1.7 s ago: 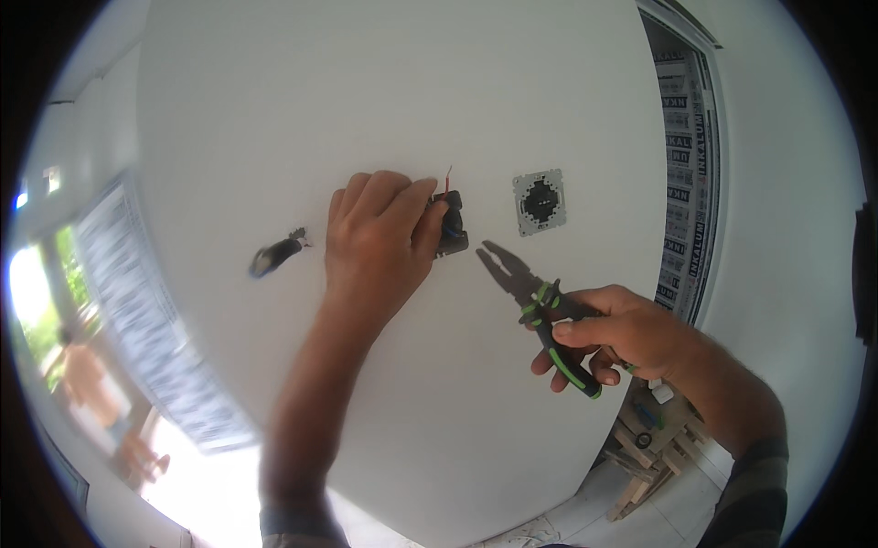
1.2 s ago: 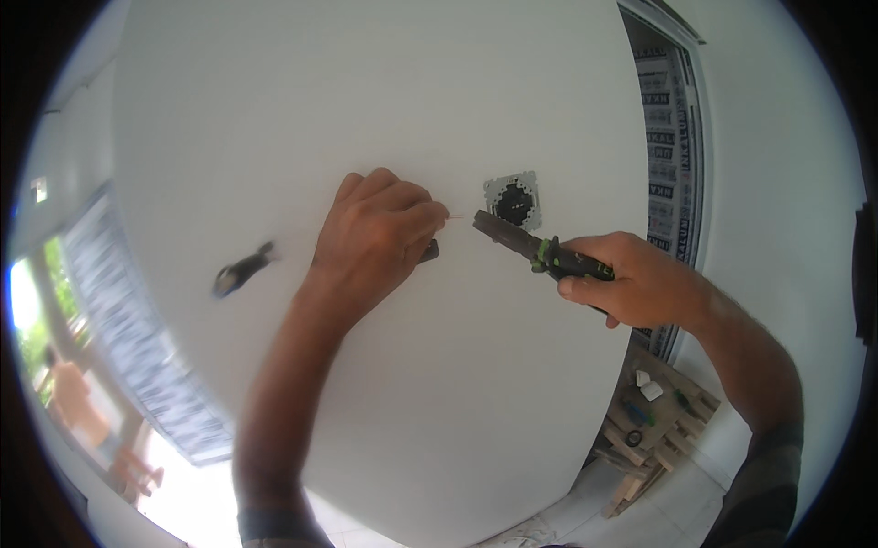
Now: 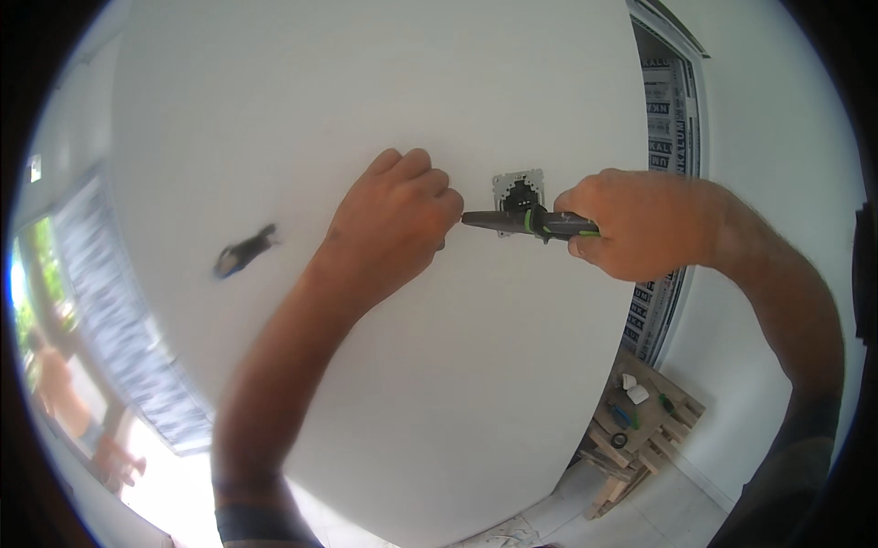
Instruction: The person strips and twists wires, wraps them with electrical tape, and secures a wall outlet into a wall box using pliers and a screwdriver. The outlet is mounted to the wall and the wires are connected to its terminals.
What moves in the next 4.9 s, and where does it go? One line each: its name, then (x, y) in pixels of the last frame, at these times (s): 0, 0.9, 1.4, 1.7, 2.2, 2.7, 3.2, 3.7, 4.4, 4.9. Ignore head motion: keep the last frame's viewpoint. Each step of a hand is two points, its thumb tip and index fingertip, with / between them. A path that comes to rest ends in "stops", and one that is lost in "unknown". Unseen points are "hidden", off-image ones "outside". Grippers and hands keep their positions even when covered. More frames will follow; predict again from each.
green and black pliers: (535, 222) (540, 257) (601, 291) (649, 411) (649, 437) (643, 419) (644, 429) stops
blue-handled wire cutters: (620, 416) (620, 416) (620, 416) (620, 416) (620, 416) (620, 416) (615, 411) (641, 393) (552, 479) (585, 488)
left hand: (440, 216)/(434, 216) (437, 223)/(449, 220) (387, 194)/(391, 182) unknown
right hand: (585, 244)/(587, 236) (549, 282)/(549, 290) (592, 311)/(587, 319) (646, 423)/(634, 432) (634, 453)/(644, 450) (624, 436)/(635, 432) (605, 423)/(610, 421) (623, 405)/(623, 405) (536, 489)/(544, 484) (576, 497)/(568, 500)

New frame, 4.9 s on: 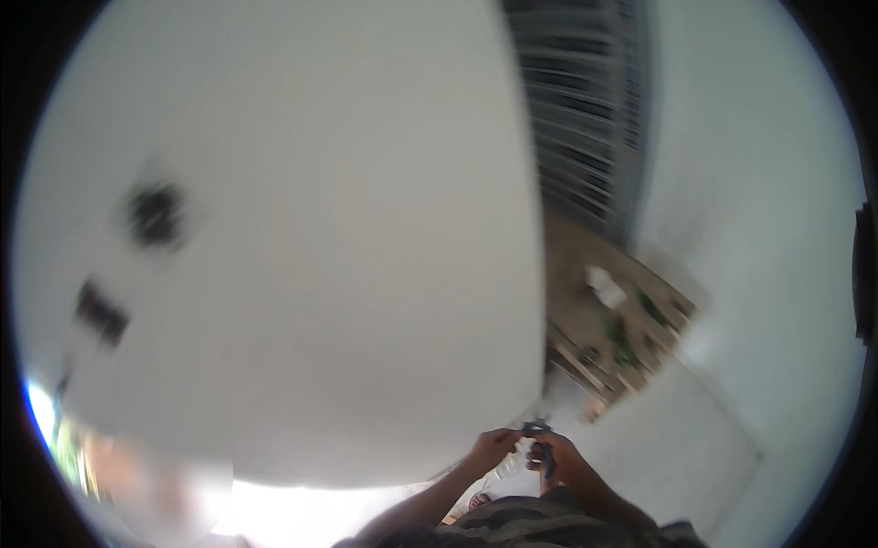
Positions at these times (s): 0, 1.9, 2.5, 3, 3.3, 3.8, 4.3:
blue-handled wire cutters: (538, 436) (500, 467) (551, 442) (542, 456) (535, 467) (476, 474) (298, 452)
left hand: (522, 433)/(522, 436) (340, 416)/(307, 384) (242, 356)/(216, 317) (135, 338)/(117, 322) (140, 322)/(123, 305) (129, 298)/(122, 298) (129, 293)/(127, 290)
right hand: (538, 435)/(529, 438) (509, 438)/(504, 425) (541, 426)/(538, 435) (534, 459)/(534, 452) (531, 469)/(532, 465) (486, 469)/(487, 459) (352, 443)/(354, 410)

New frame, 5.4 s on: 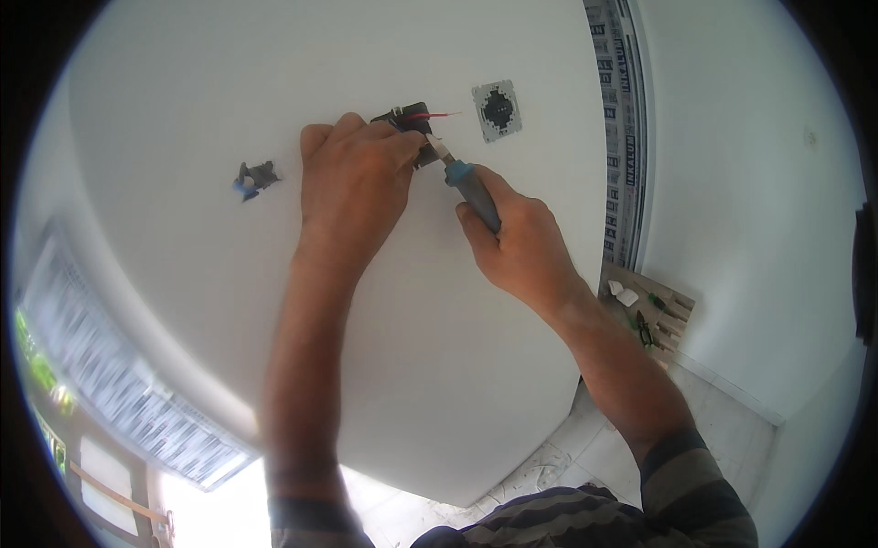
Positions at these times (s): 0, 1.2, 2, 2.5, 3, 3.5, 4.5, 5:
blue-handled wire cutters: (464, 179) (499, 169) (490, 147) (489, 144) (516, 128) (593, 406) (658, 323) (665, 312)
red wire: (427, 115) (433, 114) (452, 102) (451, 102) hidden hidden hidden hidden
left hand: (405, 150)/(413, 142) (397, 135)/(404, 125) (425, 112)/(436, 104) (422, 110)/(436, 103) (416, 106)/(428, 97) (483, 350)/(483, 335) (550, 470)/(546, 473) (552, 459)/(549, 457)
right hand: (466, 213)/(475, 182) (494, 193)/(498, 202) (481, 176)/(489, 148) (484, 174)/(493, 139) (483, 144)/(486, 158) (573, 416)/(569, 422) (648, 352)/(656, 340) (635, 319)/(643, 309)

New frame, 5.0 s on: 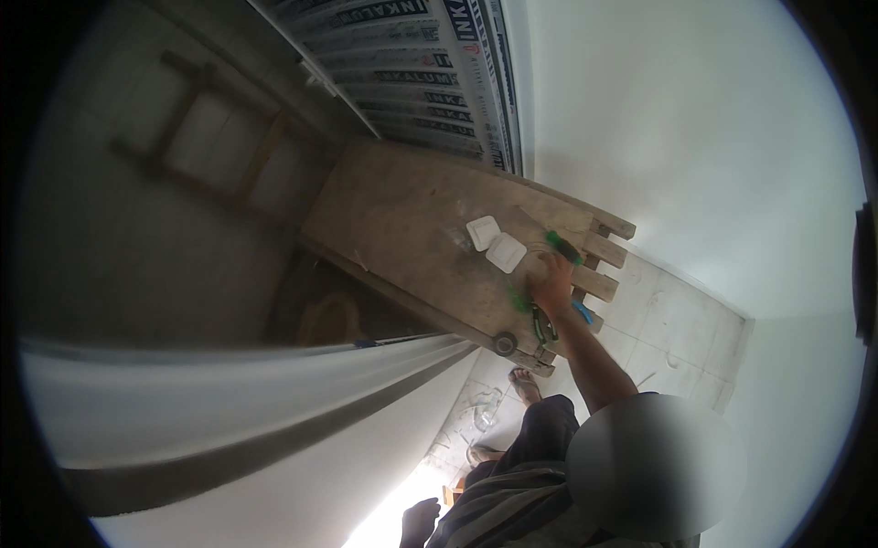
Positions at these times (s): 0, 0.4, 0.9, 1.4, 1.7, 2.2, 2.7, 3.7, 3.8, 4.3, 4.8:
white switch cover plate: (506, 252) (499, 249) (480, 344) (487, 375) (483, 380) (482, 381) (485, 386) (494, 327) (484, 305) (488, 296) (495, 313)
metal-framed switch mechanism: hidden hidden (468, 355) (471, 377) (475, 385) (476, 394) (479, 392) (449, 411) (448, 421) (448, 430) (437, 439)
left hand: (436, 512)/(437, 503) (439, 505)/(436, 496) (482, 373)/(461, 342) (478, 374)/(472, 354) (471, 375)/(473, 362) (466, 367)/(472, 369) (468, 375)/(471, 377) (440, 403)/(450, 400) (449, 417)/(450, 408) (450, 426)/(449, 414) (447, 443)/(430, 427)
right hand: (529, 274)/(540, 254) (498, 266)/(508, 241) (487, 350)/(471, 337) (484, 381)/(467, 367) (482, 388)/(463, 378) (478, 391)/(467, 380) (477, 406)/(470, 392) (488, 349)/(490, 307) (487, 328)/(487, 282) (495, 311)/(490, 271) (450, 467)/(421, 416)

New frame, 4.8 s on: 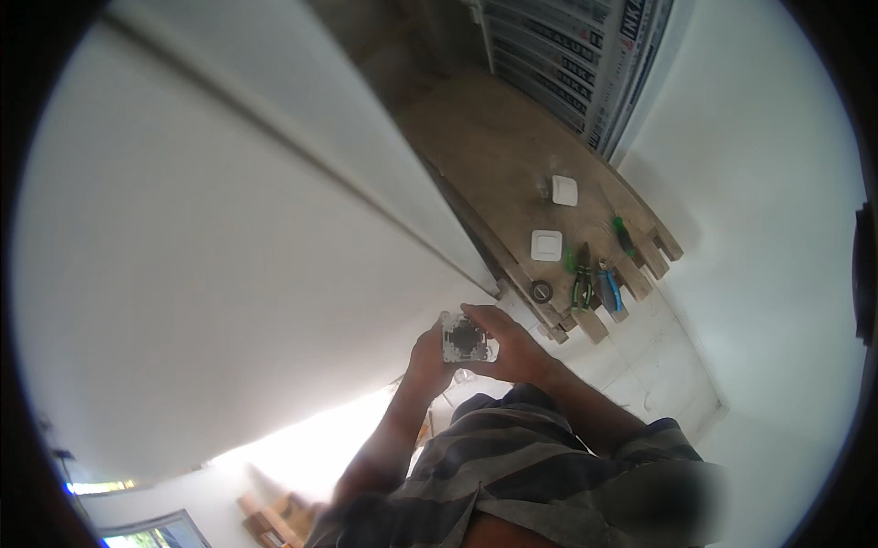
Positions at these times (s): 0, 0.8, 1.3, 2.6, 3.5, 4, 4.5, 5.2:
green and black pliers: (584, 279) (584, 279) (584, 279) (596, 290) (549, 352) (376, 433) (332, 487) (202, 478)
metal-framed switch mechanism: (465, 337) (356, 464) (374, 488) (320, 538) (325, 527) (316, 543) outside outside
left hand: (472, 345)/(460, 324) (356, 488)/(358, 451) (395, 501)/(347, 460) (294, 543)/(314, 512) (312, 540)/(312, 502) outside/(303, 524) outside outside/(239, 543)
right hand: (464, 370)/(464, 305) (378, 495)/(351, 443) (390, 515)/(346, 464) (582, 307)/(591, 294) (545, 371)/(540, 361) (401, 454)/(378, 438) (368, 507)/(334, 492) (248, 509)/(207, 489)

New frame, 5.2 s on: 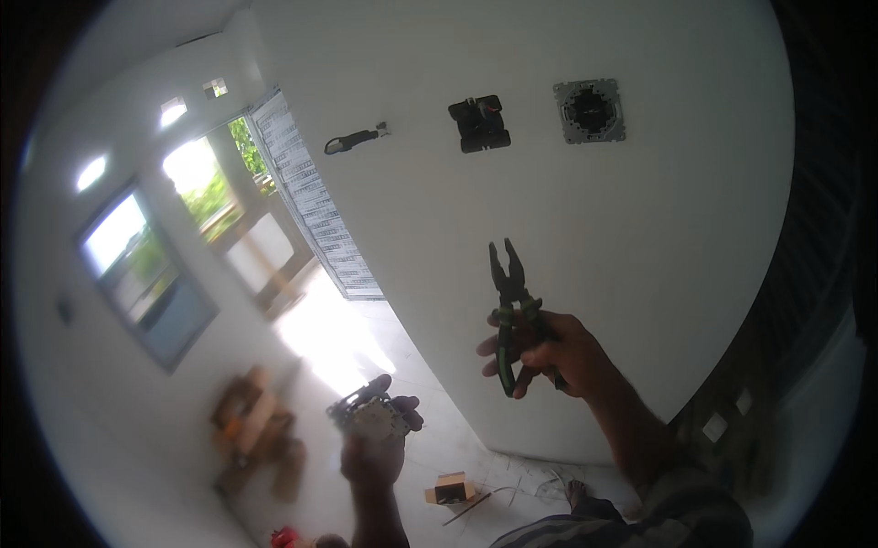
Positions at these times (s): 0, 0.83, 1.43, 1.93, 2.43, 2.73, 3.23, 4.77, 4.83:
green and black pliers: (516, 310) (576, 112) (545, 99) (581, 115) (594, 101) (596, 88) (601, 81) stops
metal-framed switch mechanism: (370, 414) (379, 296) (385, 222) (394, 193) (387, 166) (384, 167) (381, 164) (388, 156) (388, 156)
black wire: hidden (453, 128) (442, 103) (442, 123) stops
left hand: (346, 430)/(373, 378) (366, 307)/(354, 253) (399, 229)/(364, 187) (379, 189)/(383, 160) (363, 154)/(376, 132) (362, 151)/(374, 129) (360, 150)/(374, 125) (372, 144)/(372, 127) (371, 141)/(369, 125)
right hand: (526, 361)/(492, 320) (471, 244)/(442, 220) (451, 206)/(427, 192) (484, 245)/(467, 226) (463, 242)/(443, 231) (454, 228)/(435, 225) (452, 224)/(435, 219) (464, 234)/(446, 203) (462, 233)/(445, 202)

